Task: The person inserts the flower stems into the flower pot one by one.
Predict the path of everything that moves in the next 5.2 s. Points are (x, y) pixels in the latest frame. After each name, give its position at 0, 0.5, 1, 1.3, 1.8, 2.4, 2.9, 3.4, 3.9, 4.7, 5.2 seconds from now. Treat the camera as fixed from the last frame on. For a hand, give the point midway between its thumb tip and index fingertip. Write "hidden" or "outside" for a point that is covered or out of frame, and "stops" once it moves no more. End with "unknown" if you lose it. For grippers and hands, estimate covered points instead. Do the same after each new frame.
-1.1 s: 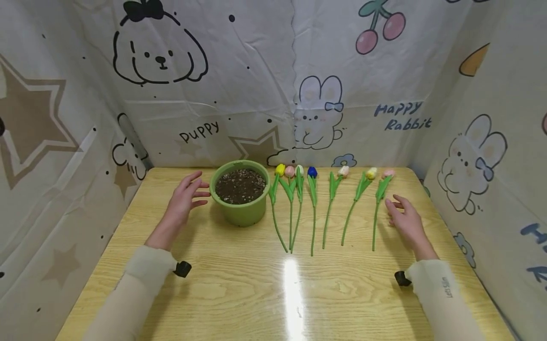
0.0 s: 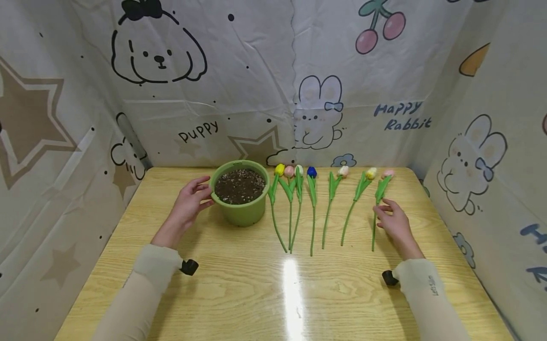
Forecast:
pink tulip: (378, 203) (377, 202) (376, 202) (375, 203) (374, 202) (374, 202) (374, 204) (376, 206) (378, 206) (380, 192) (371, 183)
right hand: (376, 201) (373, 202) (371, 206) (369, 208) (369, 209) (368, 209) (370, 211) (371, 212) (375, 209) (375, 196) (366, 191)

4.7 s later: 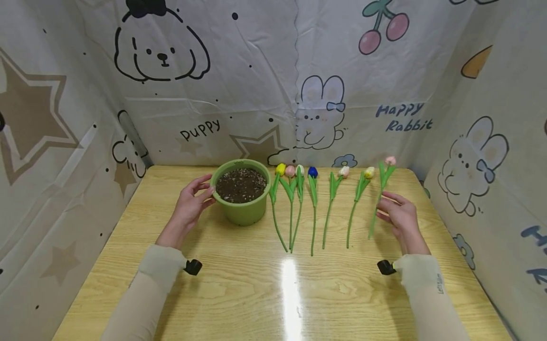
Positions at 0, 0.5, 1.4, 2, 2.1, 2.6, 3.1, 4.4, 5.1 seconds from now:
pink tulip: (381, 192) (373, 184) (350, 158) (326, 147) (322, 145) (302, 135) (285, 128) (259, 127) (248, 128)
right hand: (376, 196) (367, 191) (339, 173) (315, 164) (312, 162) (293, 152) (275, 148) (249, 147) (241, 147)

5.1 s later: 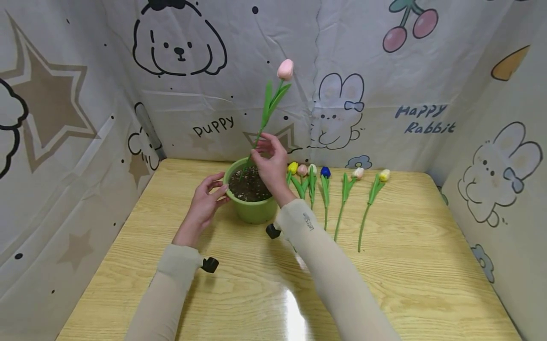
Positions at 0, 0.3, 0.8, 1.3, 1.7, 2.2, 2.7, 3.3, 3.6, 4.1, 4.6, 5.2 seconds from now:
pink tulip: (263, 125) (259, 126) (251, 127) (242, 126) (239, 126) (232, 128) (227, 131) (221, 136) (225, 136) (226, 136) (220, 138) (227, 135)
right hand: (256, 144) (253, 144) (247, 147) (241, 149) (238, 148) (234, 151) (232, 155) (230, 162) stops

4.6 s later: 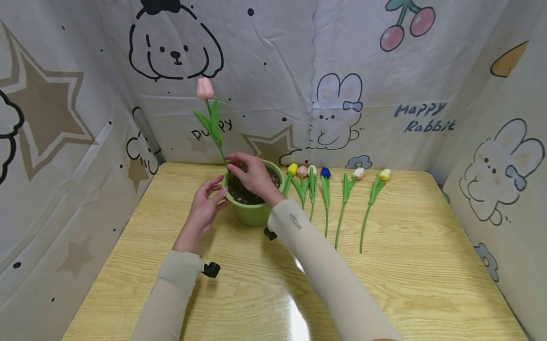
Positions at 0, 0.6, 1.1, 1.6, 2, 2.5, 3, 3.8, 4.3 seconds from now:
right hand: (227, 163) (229, 163) (231, 166) (230, 166) (231, 162) (275, 155) (342, 177) (377, 203) (364, 205)

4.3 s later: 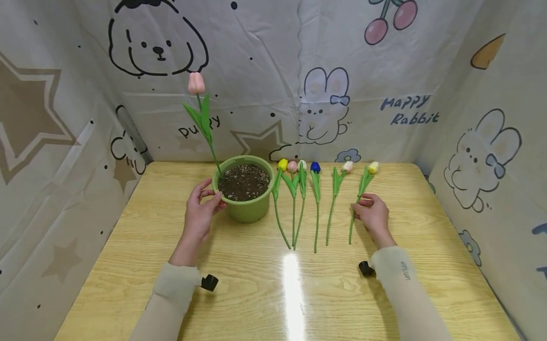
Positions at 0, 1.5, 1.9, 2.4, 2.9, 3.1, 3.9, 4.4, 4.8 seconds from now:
pale yellow tulip: (358, 198) (361, 192) (358, 180) (348, 160) (326, 140) (318, 133) (304, 122) (278, 116) (258, 117)
right hand: (354, 199) (356, 195) (353, 186) (340, 172) (321, 155) (314, 151) (297, 144) (274, 139) (257, 137)

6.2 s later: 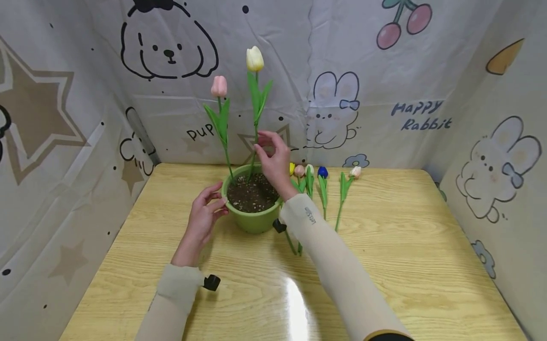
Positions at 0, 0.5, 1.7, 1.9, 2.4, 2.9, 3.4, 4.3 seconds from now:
pale yellow tulip: (256, 121) (248, 124) (239, 131) (239, 134) (236, 135) (236, 137) (234, 135) (240, 132)
right hand: (256, 140) (250, 144) (244, 156) (244, 157) (244, 160) (244, 161) (242, 159) (245, 157)

